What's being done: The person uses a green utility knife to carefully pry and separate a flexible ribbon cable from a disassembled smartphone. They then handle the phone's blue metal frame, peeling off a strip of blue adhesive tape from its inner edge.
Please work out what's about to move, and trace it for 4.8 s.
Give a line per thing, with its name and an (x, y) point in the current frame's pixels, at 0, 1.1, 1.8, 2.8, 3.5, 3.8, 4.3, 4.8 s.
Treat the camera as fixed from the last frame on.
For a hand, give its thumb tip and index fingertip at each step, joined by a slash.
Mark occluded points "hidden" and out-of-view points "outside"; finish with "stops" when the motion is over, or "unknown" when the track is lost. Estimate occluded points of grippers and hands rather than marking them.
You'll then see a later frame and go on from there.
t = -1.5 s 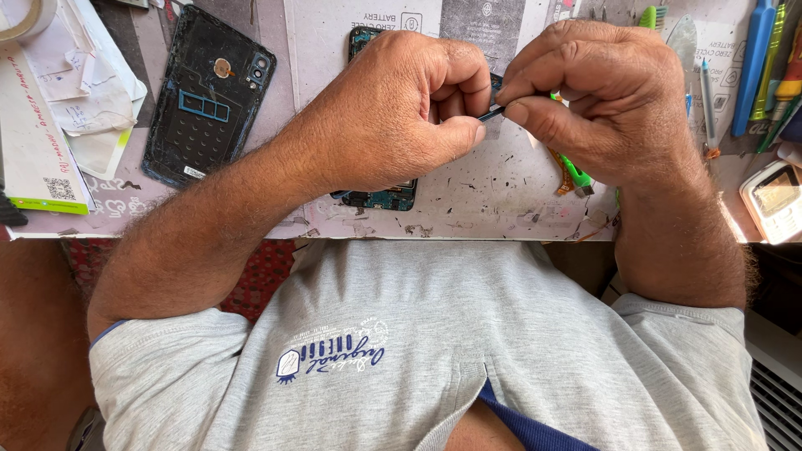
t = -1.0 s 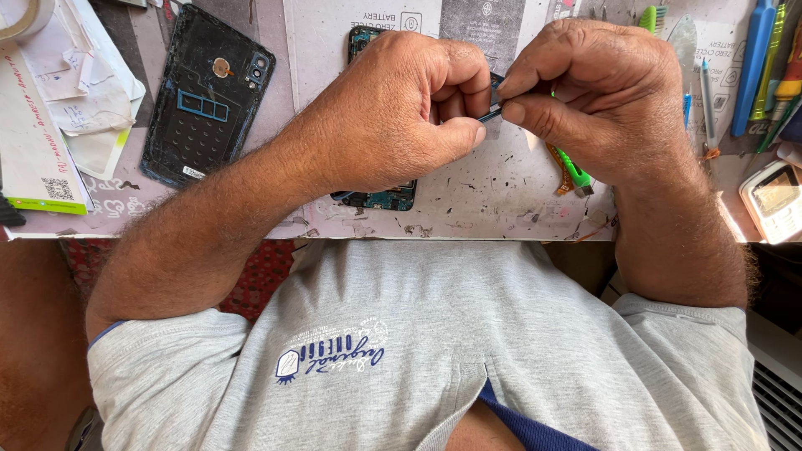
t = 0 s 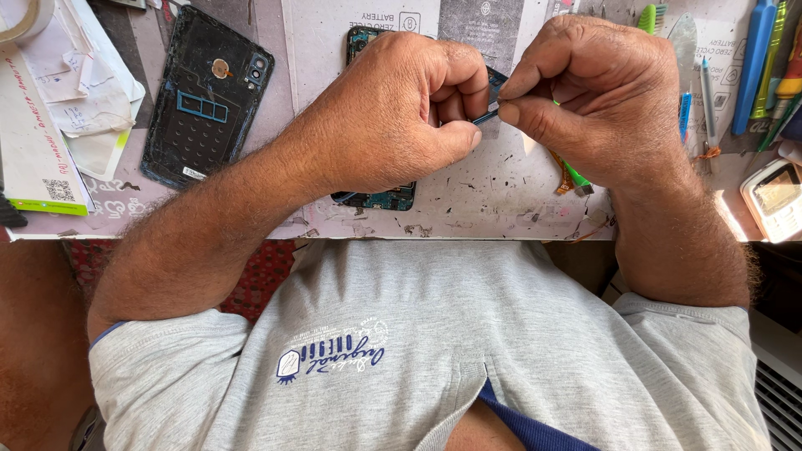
blue metal phone frame: (487, 104) (500, 99) (477, 131) (540, 165) (530, 118) (524, 109) (521, 121) (521, 121)
small thin blue strip: (494, 106) (514, 94) hidden hidden hidden hidden (544, 97) (544, 92)
left hand: (473, 131)/(472, 128) (480, 123)/(476, 122) (501, 116)/(510, 108) (537, 120)/(531, 123) (538, 65)/(535, 20) (538, 76)/(536, 40) (513, 95)/(516, 73) (515, 99)/(523, 69)
right hand: (498, 106)/(515, 92) (515, 101)/(531, 73) (532, 98)/(539, 74) (554, 67)/(556, 67) (547, 65)/(538, 32) (540, 73)/(556, 63) (548, 105)/(567, 97) (549, 99)/(565, 90)

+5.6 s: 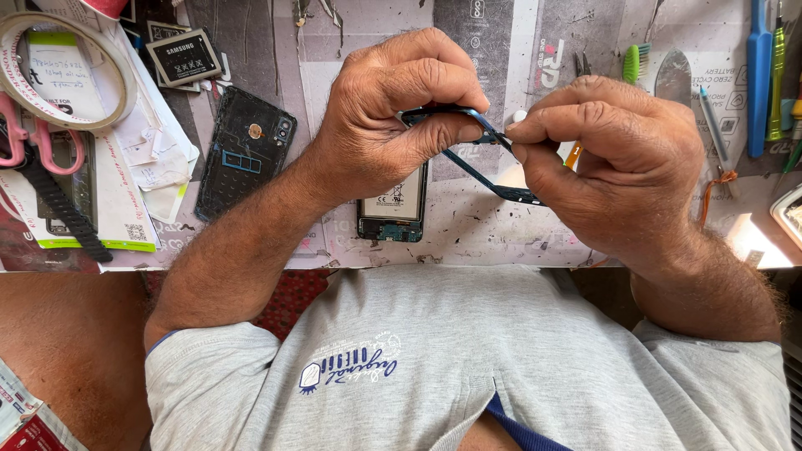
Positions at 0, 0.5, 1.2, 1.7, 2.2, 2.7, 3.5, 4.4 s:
small thin blue strip: (503, 134) (503, 133) (517, 108) (521, 107) (535, 94) (539, 97) (518, 128) (515, 139)
right hand: (516, 135)/(523, 126) (517, 134)/(521, 124) (531, 124)/(531, 67) (528, 119)/(519, 94) (567, 75)/(556, 87) (570, 78)/(565, 86) (534, 123)/(574, 72) (537, 139)/(578, 86)

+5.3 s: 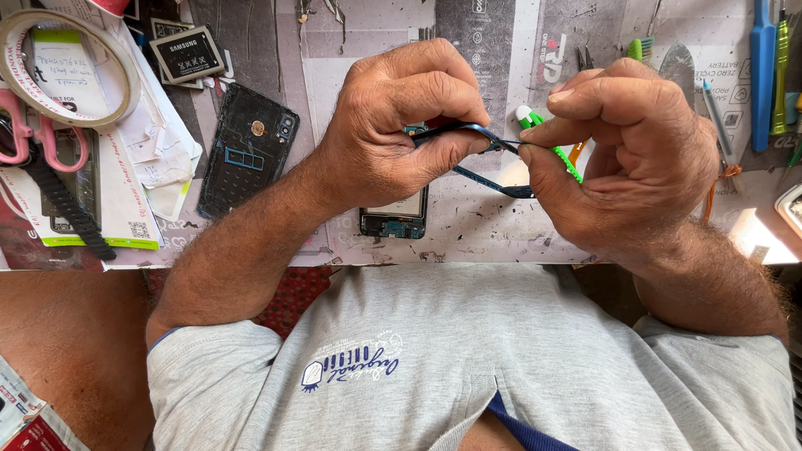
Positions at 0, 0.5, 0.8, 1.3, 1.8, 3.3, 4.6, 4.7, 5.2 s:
blue metal phone frame: (486, 160) (483, 154) (483, 160) (478, 156) (482, 157) (480, 150) (471, 129) (472, 129) (485, 132)
small thin blue strip: (513, 142) (513, 118) (512, 110) (506, 107) (505, 135) (490, 141) hidden hidden (502, 123)
left hand: (486, 140)/(480, 126) (478, 113)/(469, 108) (464, 95)/(458, 98) (468, 102)/(461, 103) (480, 139)/(472, 126) (481, 149)/(472, 127) (476, 119)/(471, 104) (480, 116)/(476, 100) (481, 127)/(475, 108)
right hand: (531, 135)/(571, 95) (521, 118)/(546, 65) (521, 111)/(544, 63) (508, 106)/(516, 103) (526, 139)/(529, 133) (508, 142)/(505, 137) (514, 123)/(503, 116) (511, 119)/(503, 110) (513, 131)/(537, 89)

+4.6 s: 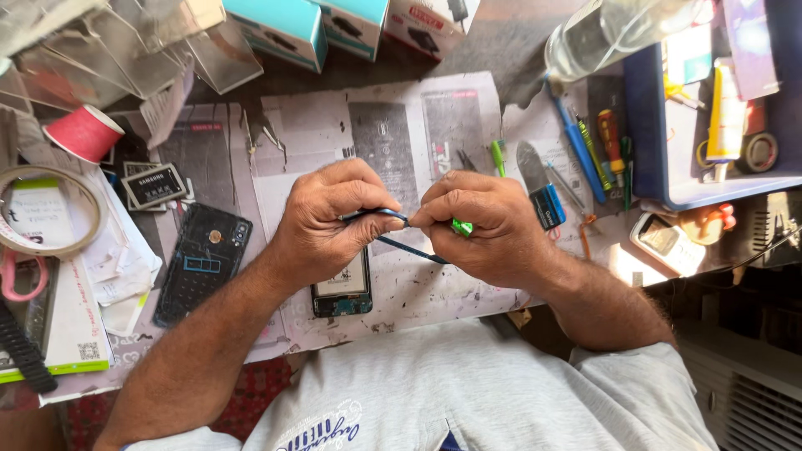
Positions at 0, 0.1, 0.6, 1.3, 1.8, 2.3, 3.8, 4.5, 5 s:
blue metal phone frame: (399, 234) (398, 234) (411, 234) (409, 237) (411, 236) (412, 239) (417, 247) (409, 239) (408, 240)
left hand: (400, 227)/(395, 217) (402, 225)/(397, 214) (407, 231)/(399, 218) (410, 238)/(403, 223) (411, 237)/(405, 223) (412, 236)/(404, 224) (416, 243)/(410, 226) (405, 228)/(398, 214) (407, 236)/(399, 223)
right hand: (429, 225)/(419, 223) (426, 223)/(417, 219) (432, 230)/(438, 202) (433, 234)/(451, 201) (437, 230)/(455, 198) (436, 229)/(450, 196) (435, 243)/(432, 213) (422, 238)/(427, 224) (424, 239)/(429, 229)

